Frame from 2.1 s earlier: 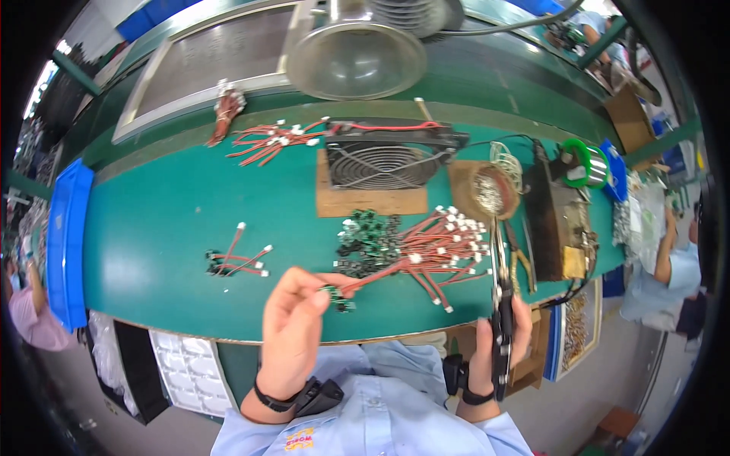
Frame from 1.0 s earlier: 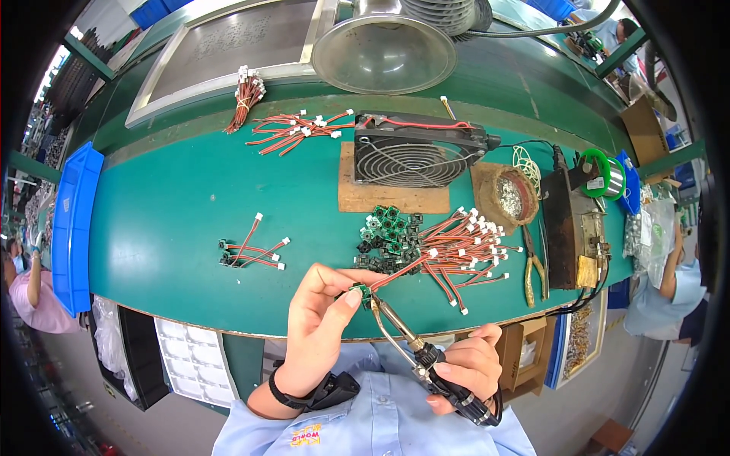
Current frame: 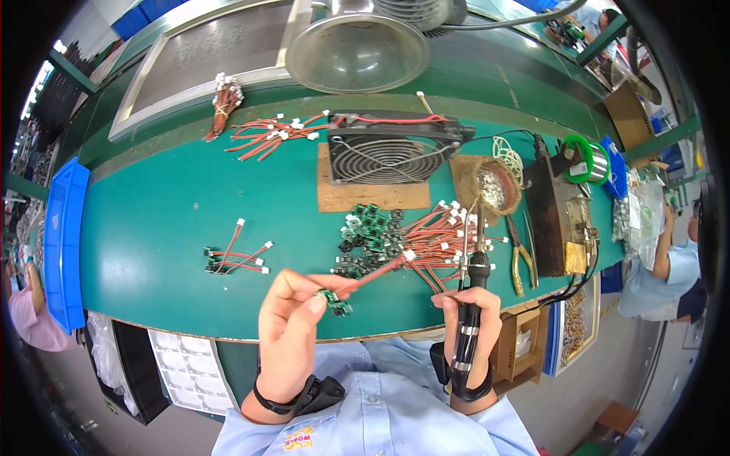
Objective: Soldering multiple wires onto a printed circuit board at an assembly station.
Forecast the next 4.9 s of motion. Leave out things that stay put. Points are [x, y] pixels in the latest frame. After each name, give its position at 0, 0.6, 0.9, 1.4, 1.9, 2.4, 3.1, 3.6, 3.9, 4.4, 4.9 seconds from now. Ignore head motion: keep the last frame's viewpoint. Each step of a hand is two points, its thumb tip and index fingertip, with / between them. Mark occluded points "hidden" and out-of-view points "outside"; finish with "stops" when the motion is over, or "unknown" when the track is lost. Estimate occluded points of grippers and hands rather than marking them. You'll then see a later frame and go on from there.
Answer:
black soldering iron with solder feed tube: [474, 285] [511, 268] [507, 258] [446, 254] [483, 272] [441, 304] [448, 294] [426, 300] stops
small green circuit board with red wire lead: [335, 302] [337, 337] [325, 331] [317, 315] [352, 313] [362, 321] [377, 333] [370, 332] stops
red and black wire with white connector: hidden hidden hidden hidden hidden [395, 326] [401, 338] [397, 353] [397, 354] [399, 352] hidden
left hand: [320, 298]/[321, 298] [323, 333]/[320, 324] [315, 329]/[311, 317] [306, 314]/[300, 308] [342, 314]/[335, 299] [379, 348]/[391, 342] [376, 335]/[373, 312] [356, 331]/[373, 315] stops
right hand: [445, 298]/[463, 290] [488, 269]/[503, 258] [487, 253]/[501, 241] [419, 276]/[432, 260] [431, 296]/[466, 286] [408, 344]/[428, 335] [403, 346]/[443, 315] [381, 355]/[423, 330] [378, 359]/[421, 332] [381, 356]/[424, 328] [382, 354]/[423, 327]

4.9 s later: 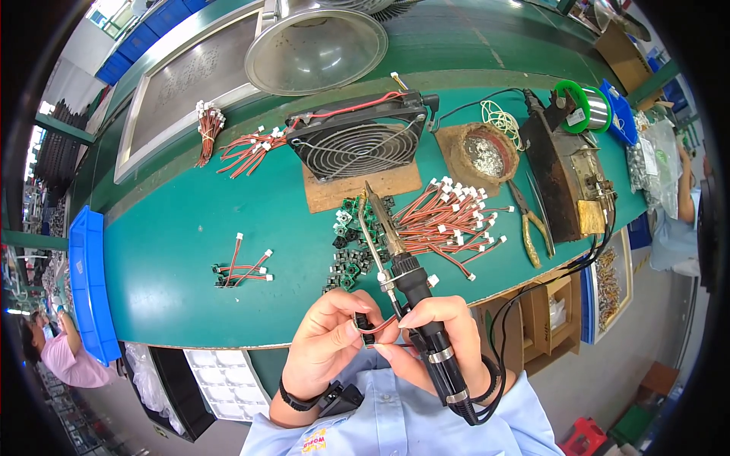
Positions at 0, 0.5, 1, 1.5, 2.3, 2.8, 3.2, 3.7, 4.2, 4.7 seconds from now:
black soldering iron with solder feed tube: [412, 285] [410, 284] [410, 283] [408, 283] [429, 346] [427, 344] [428, 343] stops
small green circuit board with red wire lead: [364, 328] [364, 329] [363, 328] [365, 327] [333, 279] stops
left hand: [349, 330]/[360, 311] [350, 331]/[362, 311] [352, 330]/[361, 310] [358, 332]/[364, 313] [336, 279]/[331, 274] [339, 283]/[329, 279] [342, 284]/[332, 283] stops
right hand: [378, 348]/[410, 318] [377, 352]/[408, 317] [376, 348]/[408, 315] [385, 346]/[409, 317] [416, 374]/[429, 349] [417, 373]/[429, 347] [417, 371]/[431, 346] [421, 368]/[428, 348] [419, 376]/[434, 349] [422, 379]/[435, 350]

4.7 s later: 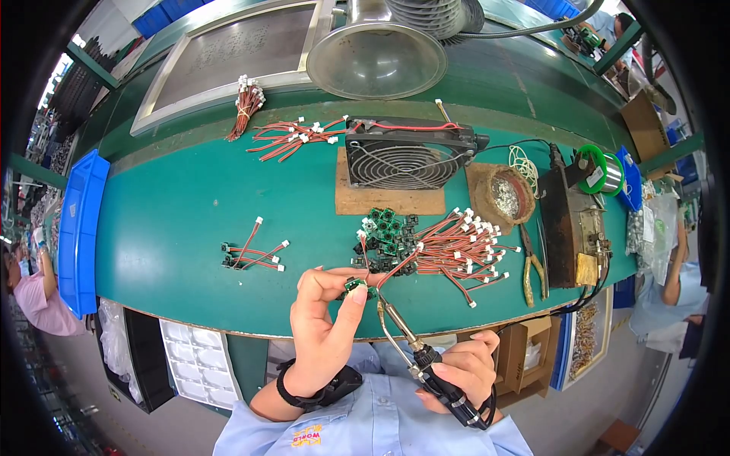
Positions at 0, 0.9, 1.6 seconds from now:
right hand: [413, 391]/[434, 365] [426, 400]/[441, 375] [423, 402]/[440, 374]

